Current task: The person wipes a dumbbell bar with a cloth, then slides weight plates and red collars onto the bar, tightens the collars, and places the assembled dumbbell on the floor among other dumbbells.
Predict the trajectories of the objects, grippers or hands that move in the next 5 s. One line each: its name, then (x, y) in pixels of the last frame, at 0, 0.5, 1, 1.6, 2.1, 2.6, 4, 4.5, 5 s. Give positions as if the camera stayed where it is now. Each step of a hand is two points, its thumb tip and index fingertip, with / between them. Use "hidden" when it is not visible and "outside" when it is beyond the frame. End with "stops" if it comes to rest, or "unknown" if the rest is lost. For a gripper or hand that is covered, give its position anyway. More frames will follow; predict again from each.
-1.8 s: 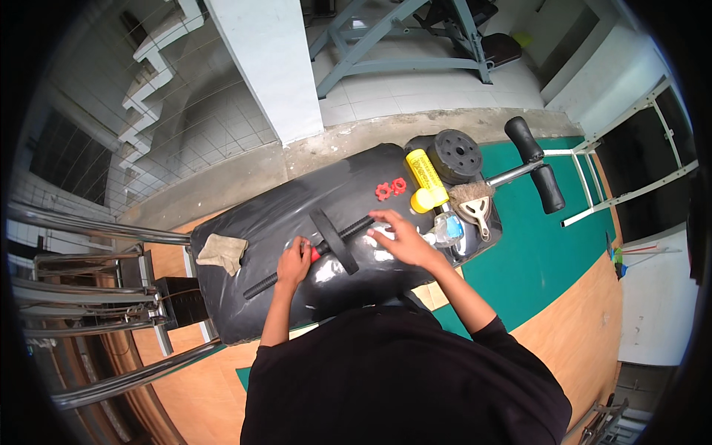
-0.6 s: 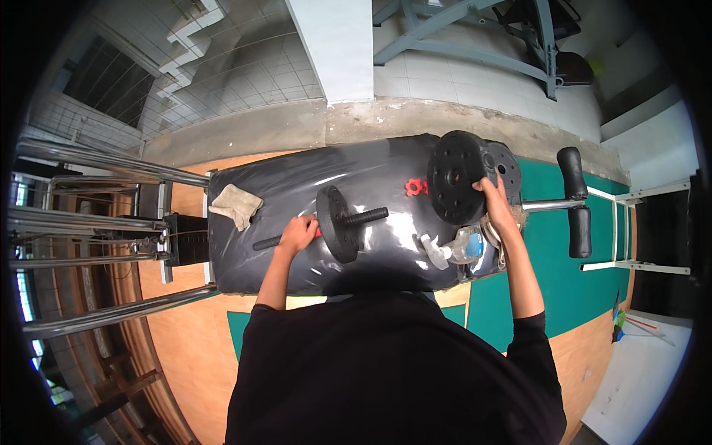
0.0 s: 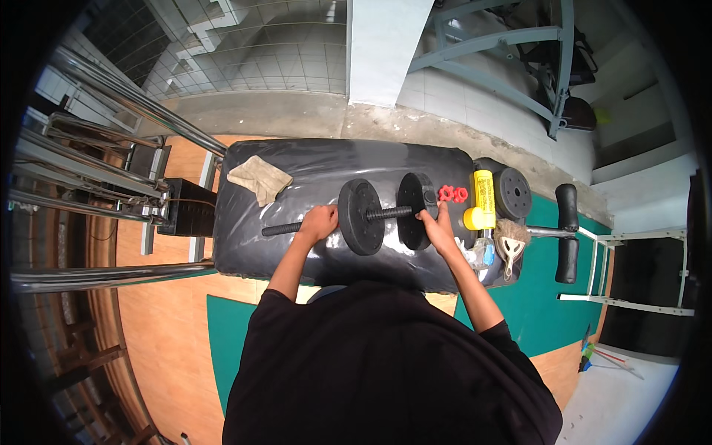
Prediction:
dumbbell bar with red and black grip: (328, 221) (330, 224) (329, 224) (318, 222) hidden hidden (323, 233) (342, 212) (355, 210)
black weight plate: (360, 217) (363, 218) (352, 218) (347, 213) (343, 218) (340, 221) hidden (361, 203) (385, 202)
black weight plate: (416, 210) (405, 212) (373, 215) (379, 213) (368, 215) (363, 215) hidden (366, 205) (394, 202)
black weight plate: (515, 192) (515, 192) (515, 192) (515, 192) (510, 192) (506, 193) (337, 218) (226, 273) (254, 236)
left hand: (337, 209)/(335, 214) (339, 211)/(338, 214) (334, 210)/(333, 213) (343, 149)/(341, 149) (366, 176)/(336, 168) (350, 172)/(328, 171) (352, 258)/(336, 218) (225, 278)/(229, 277) (254, 241)/(252, 241)
right hand: (419, 211)/(431, 205) (406, 213)/(424, 207) (373, 229)/(386, 215) (424, 240)/(429, 229) (492, 211)/(508, 193) (489, 216)/(503, 183) (354, 190)/(344, 199) (296, 237)/(292, 206) (328, 228)/(322, 211)

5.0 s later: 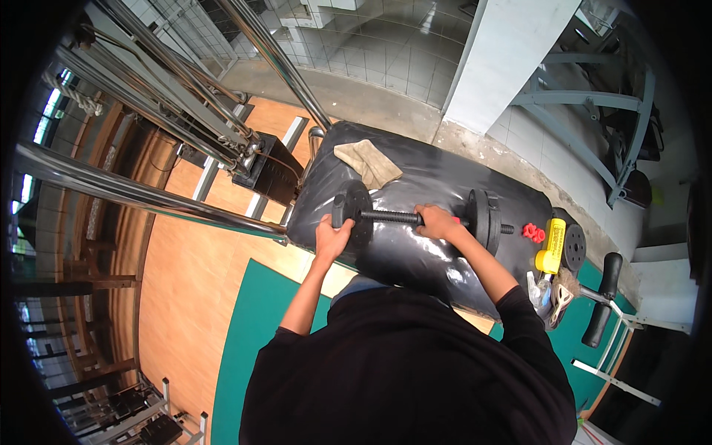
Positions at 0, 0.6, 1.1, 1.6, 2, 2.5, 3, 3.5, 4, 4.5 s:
dumbbell bar with red and black grip: (443, 221) (457, 217) (452, 218) (447, 216) (449, 215) (438, 210) (436, 210) (432, 209) (436, 209) (470, 215)
black weight plate: (477, 222) (493, 223) (486, 223) (483, 223) (484, 222) (480, 230) (476, 229) (472, 227) (473, 226) hidden
black weight plate: (493, 225) (512, 228) (503, 225) (496, 228) (495, 226) (492, 234) (487, 230) (483, 229) (485, 227) hidden
black weight plate: (353, 215) (391, 192) (424, 204) (415, 204) (418, 203) (427, 199) (422, 197) (415, 197) (415, 201) (438, 207)
black weight plate: (573, 247) (573, 247) (573, 247) (573, 247) (573, 247) (573, 247) (562, 246) (567, 245) (601, 248) (530, 186)
left hand: (350, 221)/(344, 220) (397, 204)/(387, 199) (435, 213)/(420, 204) (424, 197)/(407, 194) (420, 186)/(406, 174) (504, 204)/(498, 187) (494, 200)/(489, 194) (491, 199)/(485, 193) (499, 196)/(489, 191) (526, 253)/(526, 188)
right hand: (419, 230)/(416, 213) (435, 224)/(438, 206) (492, 205)/(508, 193) (480, 224)/(507, 206) (480, 225)/(509, 208) (561, 255)/(575, 251) (545, 269)/(561, 249) (556, 265)/(567, 249) (612, 249)/(597, 245) (561, 178)/(534, 173)

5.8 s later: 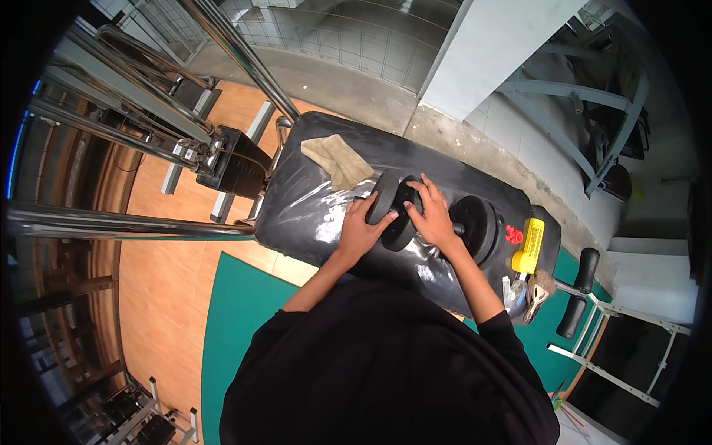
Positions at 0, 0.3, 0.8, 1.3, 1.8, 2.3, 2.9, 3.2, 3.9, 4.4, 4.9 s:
dumbbell bar with red and black grip: (443, 225) (435, 220) (420, 217) (421, 217) (419, 216) (426, 215) (417, 209) (412, 204) (407, 204) stops
black weight plate: (469, 228) (464, 229) (455, 227) (455, 226) (451, 226) (461, 227) (449, 223) (444, 217) (440, 215) stops
black weight plate: (488, 231) (482, 230) (470, 231) (469, 232) (465, 231) (478, 234) (462, 227) (457, 221) (453, 220) stops
black weight plate: (402, 214) (402, 211) (386, 207) (391, 203) (388, 199) (398, 202) (389, 201) stops
red star-shaped collar: (510, 233) (510, 233) (510, 233) (510, 233) (510, 233) (510, 233) (510, 233) (501, 227) (489, 228) (483, 232) (482, 235)
left hand: (389, 210)/(376, 194) (393, 217)/(376, 194) (387, 219)/(372, 194) (396, 235)/(372, 194) (394, 231)/(369, 189) (403, 231)/(375, 187) (389, 216)/(362, 188) (385, 218)/(357, 188) (381, 220)/(349, 188) stops
right hand: (409, 206)/(414, 187) (470, 210)/(492, 197) (455, 238)/(471, 225) (487, 220)/(471, 224) (455, 226)/(464, 226) (474, 228)/(469, 228) (471, 233)/(472, 228) (503, 230)/(505, 218) (495, 223)/(494, 221) (484, 230)/(483, 224) (490, 230)/(480, 226)

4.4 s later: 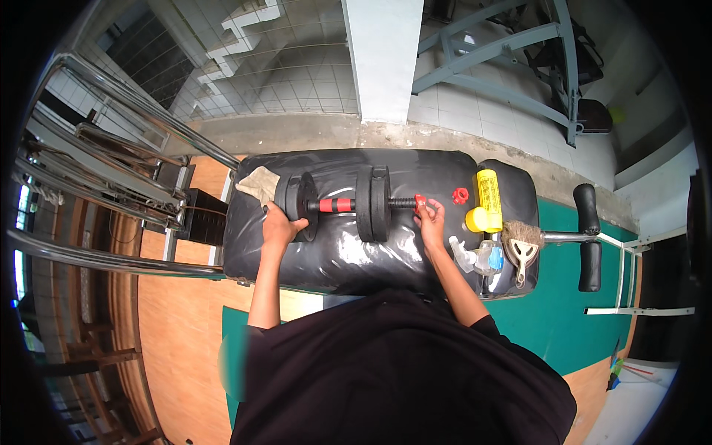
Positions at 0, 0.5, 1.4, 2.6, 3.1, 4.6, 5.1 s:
red star-shaped collar: (421, 205) (418, 207) (419, 207) (420, 202) (419, 202) (403, 201) (395, 201)
right hand: (420, 202)/(422, 198) (424, 198)/(417, 200) (415, 195)/(418, 208) (419, 211)/(413, 194) (420, 187)/(419, 203) (403, 191)/(414, 160) (395, 199)/(401, 178)

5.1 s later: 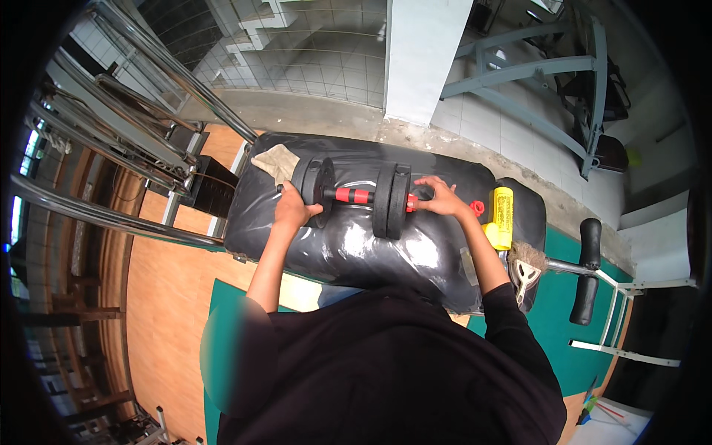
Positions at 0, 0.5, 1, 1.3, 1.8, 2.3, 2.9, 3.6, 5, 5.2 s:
right hand: (412, 200)/(420, 180) (410, 194)/(417, 206) (411, 205)/(414, 197) (408, 192)/(415, 215) (411, 192)/(411, 209) (414, 210)/(417, 194) (412, 198)/(417, 208) (411, 212)/(415, 196) (411, 227)/(419, 203) (412, 223)/(422, 205)

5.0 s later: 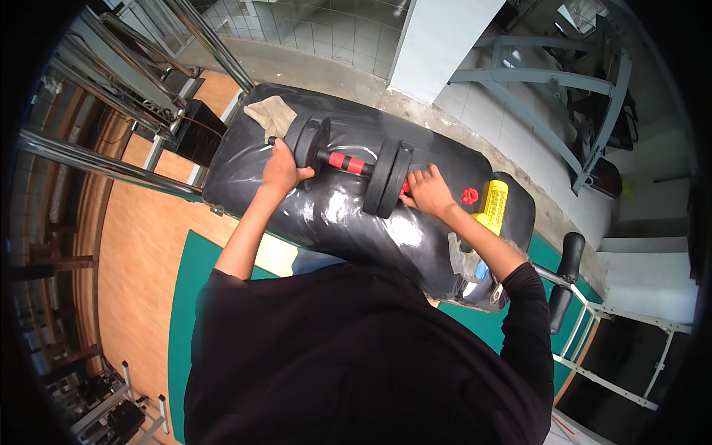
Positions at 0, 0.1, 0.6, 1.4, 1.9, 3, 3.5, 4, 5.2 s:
black weight plate: (379, 177) (379, 172) (383, 168) (378, 169) (383, 168) (380, 167) (381, 167) (382, 167) (369, 162)
black weight plate: (317, 150) (317, 147) (318, 146) (315, 149) (316, 147) (312, 156) (308, 162) (305, 160) (315, 151)
red star-shaped collar: (469, 196) (469, 196) (469, 196) (467, 190) (468, 152) (274, 135) (266, 148) (273, 143) (279, 144)
left hand: (310, 171)/(282, 145) (310, 168)/(282, 144) (311, 169)/(283, 144) (308, 169)/(283, 144) (314, 168)/(285, 139) (293, 153)/(296, 140) (278, 151)/(283, 152) (281, 151)/(288, 143) (288, 138)/(299, 143)
right hand: (401, 198)/(413, 176) (402, 194)/(415, 178) (406, 188)/(416, 175) (464, 200)/(465, 176) (457, 150)/(472, 142) (279, 159)/(288, 119) (288, 138)/(296, 129) (280, 143)/(284, 133) (313, 142)/(315, 126)

